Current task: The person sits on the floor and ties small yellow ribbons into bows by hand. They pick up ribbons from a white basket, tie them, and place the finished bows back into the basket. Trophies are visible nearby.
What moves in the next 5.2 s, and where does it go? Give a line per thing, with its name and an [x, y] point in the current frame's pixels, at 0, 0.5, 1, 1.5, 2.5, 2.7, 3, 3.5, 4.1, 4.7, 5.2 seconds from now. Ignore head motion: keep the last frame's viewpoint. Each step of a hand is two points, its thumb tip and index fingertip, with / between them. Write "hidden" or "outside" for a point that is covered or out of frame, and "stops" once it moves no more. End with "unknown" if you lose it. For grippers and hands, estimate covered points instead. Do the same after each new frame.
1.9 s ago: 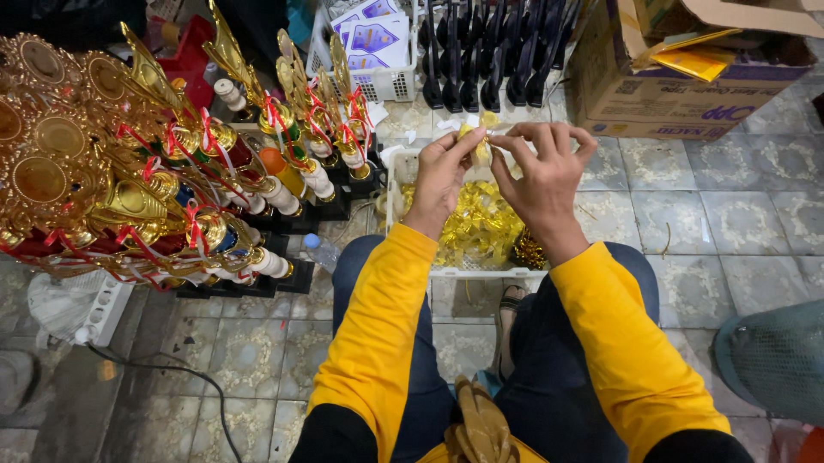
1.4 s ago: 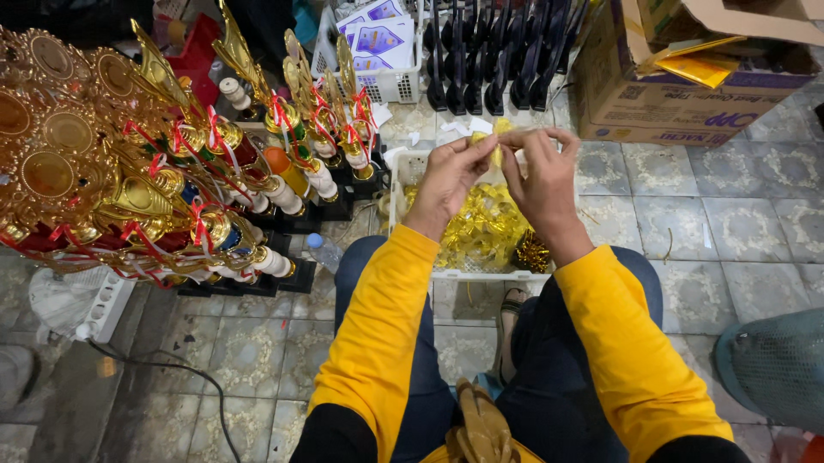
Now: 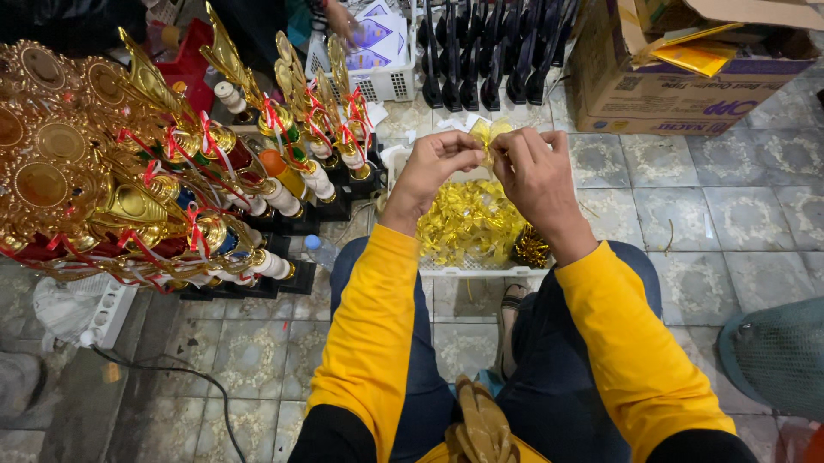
yellow ribbon bow: [489, 134] [498, 151] [509, 135] [496, 143] [487, 144] [487, 138] [483, 141] hidden hidden hidden hidden
left hand: [484, 154]/[481, 149] [482, 140]/[500, 139] [499, 140]/[499, 135] [497, 149]/[496, 144] [485, 148]/[484, 142] [490, 149]/[488, 141] [483, 147]/[478, 145] [467, 164]/[450, 142] [455, 175]/[446, 162] [457, 186]/[453, 175] [459, 180]/[456, 171]
right hand: [501, 146]/[498, 149] [498, 161]/[503, 166] [514, 146]/[518, 138] [508, 141]/[510, 130] [485, 163]/[497, 139] [486, 160]/[504, 130] [480, 165]/[502, 137] [510, 222]/[515, 230] [501, 259]/[497, 247] [484, 262]/[492, 263] [494, 217]/[495, 201]

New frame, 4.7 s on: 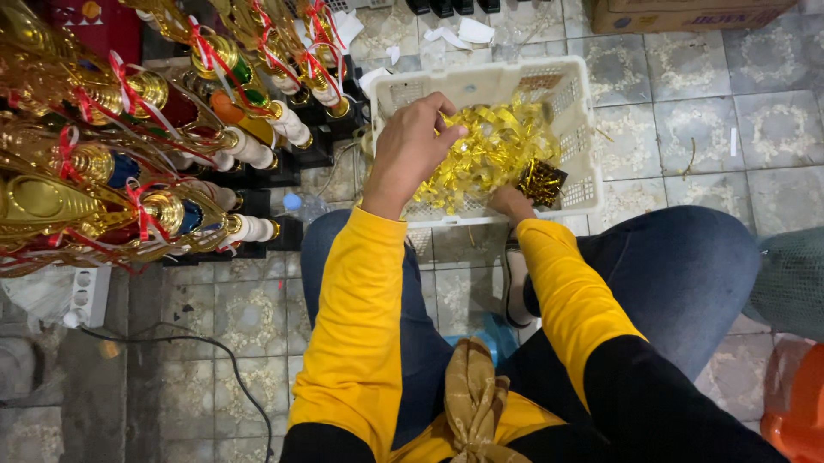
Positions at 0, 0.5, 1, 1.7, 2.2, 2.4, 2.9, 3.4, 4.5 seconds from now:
yellow ribbon bow: hidden [528, 122] [500, 124] [488, 90] [494, 71] [497, 66] [481, 47] [485, 43] [485, 69]
left hand: [460, 135]/[453, 119] [461, 127]/[456, 113] [482, 98]/[487, 120] [444, 60]/[454, 69] [497, 93]/[489, 75] [504, 91]/[494, 72] [482, 76]/[458, 32] [486, 73]/[473, 57] [492, 88]/[488, 73]
right hand: [486, 202]/[495, 201] [499, 155]/[499, 135] [502, 132]/[499, 104] [506, 133]/[506, 124] [506, 67]/[514, 43] [507, 57]/[515, 45] [485, 86]/[504, 37] [488, 77]/[517, 13] [514, 62]/outside

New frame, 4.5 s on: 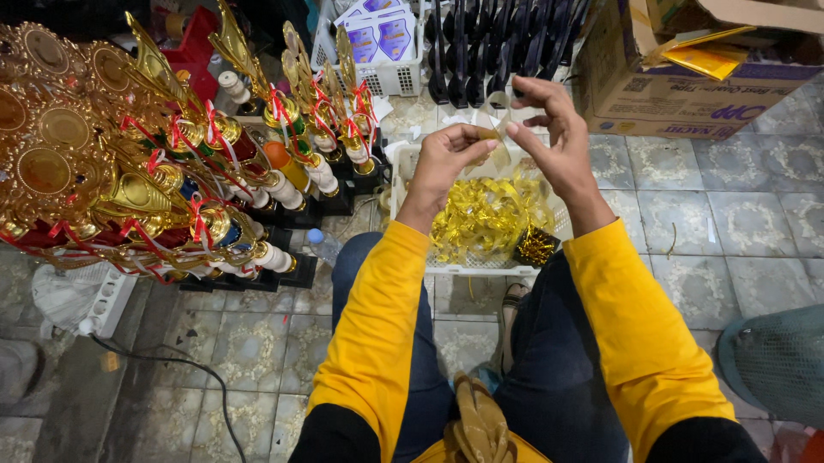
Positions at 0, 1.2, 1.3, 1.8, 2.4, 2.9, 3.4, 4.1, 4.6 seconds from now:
yellow ribbon bow: [489, 130] [496, 138] [496, 139] [491, 135] [484, 138] [487, 135] [491, 139] [503, 146] [504, 148]
gold twist tie: hidden hidden hidden hidden hidden [555, 231] [575, 213] [580, 207] [574, 204]
right hand: [508, 123]/[516, 81] [526, 130]/[523, 107] [521, 138]/[521, 126] [549, 251]/[546, 251] [539, 243]/[545, 247] [562, 213]/[566, 211] [598, 207]/[599, 198] [588, 191]/[591, 189] [587, 196]/[588, 194]

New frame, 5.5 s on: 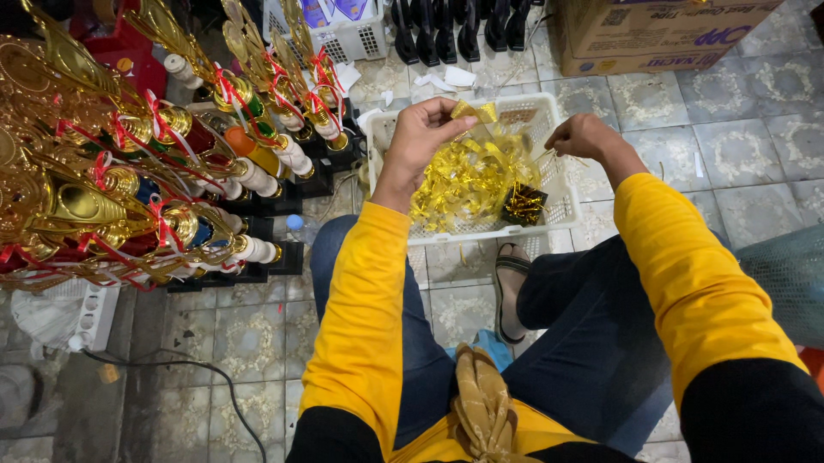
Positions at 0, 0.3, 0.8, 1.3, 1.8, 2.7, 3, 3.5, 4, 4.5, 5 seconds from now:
yellow ribbon bow: [474, 113] [472, 114] [466, 102] [452, 91] [452, 94] [454, 97] [455, 95] [456, 94] [464, 99] [478, 134] [454, 100]
gold twist tie: [547, 153] [541, 157] [514, 91] [467, 95] [465, 101] [457, 119] [458, 115] [458, 110] [470, 118] [480, 128] [463, 118]
left hand: [476, 121]/[467, 112] [475, 120]/[466, 111] [466, 111]/[460, 100] [443, 99]/[449, 95] [449, 95]/[452, 97] [463, 106]/[451, 97] [459, 102]/[446, 88] [453, 96]/[449, 83] [461, 104]/[460, 94] [482, 138]/[482, 127] [455, 105]/[446, 98]
right hand: [556, 147]/[547, 146] [545, 153]/[546, 152] [532, 75]/[539, 72] [487, 107]/[492, 104] [476, 108]/[473, 98] [462, 125]/[466, 91] [459, 127]/[461, 89] [458, 119]/[461, 103] [480, 109]/[469, 103] [486, 113]/[496, 81] [471, 115]/[464, 112]

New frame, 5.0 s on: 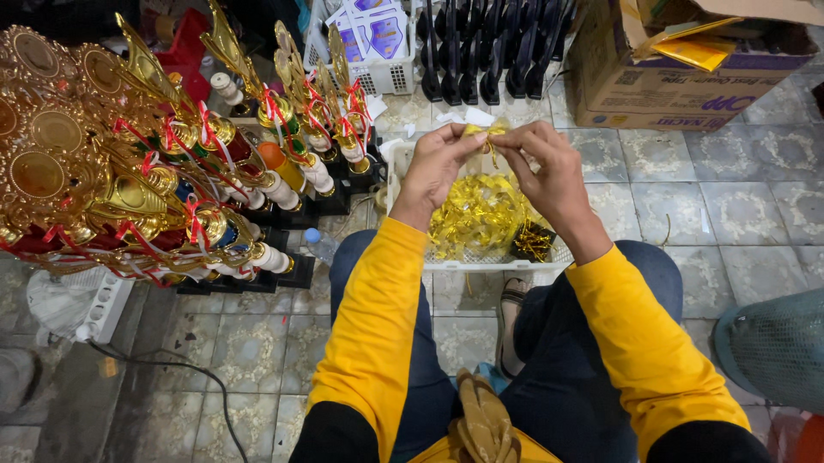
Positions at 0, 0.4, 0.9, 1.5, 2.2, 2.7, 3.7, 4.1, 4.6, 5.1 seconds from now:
yellow ribbon bow: [485, 132] [486, 129] [482, 128] [493, 135] [502, 133] [510, 144] [519, 150] [517, 130] [518, 128] [506, 135]
left hand: [485, 137]/[477, 131] [493, 133]/[488, 122] [487, 132]/[488, 128] [494, 134]/[493, 136] [504, 144]/[503, 139] [492, 143]/[498, 144] [494, 139]/[503, 142] [498, 137]/[505, 141] [499, 139]/[506, 137] [503, 137]/[498, 128]
right hand: [500, 147]/[494, 143] [493, 151]/[492, 139] [499, 146]/[508, 137] [506, 142]/[503, 144] [511, 134]/[511, 134] [507, 156]/[506, 168] [506, 149]/[496, 162] [525, 136]/[522, 134] [512, 141]/[507, 149] [506, 142]/[496, 143]

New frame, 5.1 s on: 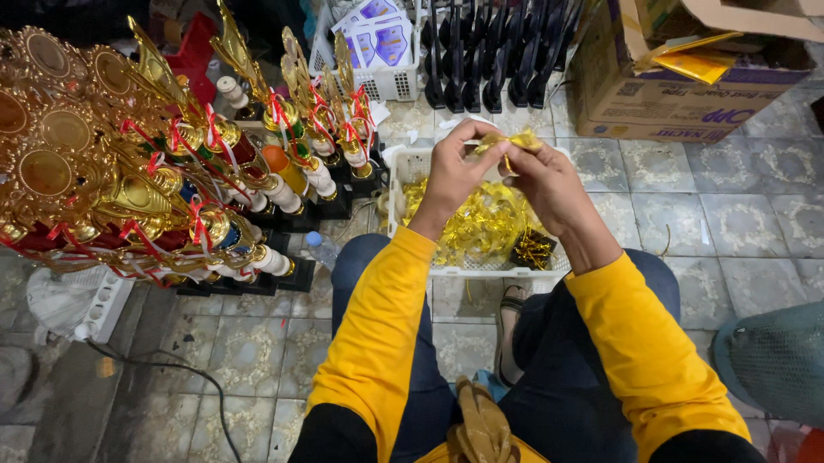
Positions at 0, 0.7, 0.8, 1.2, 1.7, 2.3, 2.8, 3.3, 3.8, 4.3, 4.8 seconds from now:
yellow ribbon bow: [510, 143] [475, 123] [465, 111] [457, 100] [459, 80] [494, 86] [479, 142] hidden hidden hidden hidden
sheer yellow ribbon strip: hidden hidden hidden hidden hidden hidden hidden hidden [513, 194] [506, 129] [461, 111]
left hand: [507, 144]/[502, 135] [489, 126]/[484, 116] [478, 108]/[475, 99] [469, 100]/[465, 100] [475, 89]/[468, 82] [497, 94]/[491, 99] [473, 127]/[468, 119] [474, 139]/[470, 132] [501, 146]/[501, 143] [489, 117]/[486, 108] [452, 76]/[490, 96]
right hand: [509, 149]/[499, 150] [482, 114]/[488, 103] [480, 94]/[483, 86] [468, 86]/[473, 79] [471, 70]/[472, 72] [501, 82]/[503, 79] [508, 144]/[506, 136] [542, 220]/[539, 218] [512, 214]/[509, 208] [523, 112]/[522, 112] [500, 83]/[488, 86]

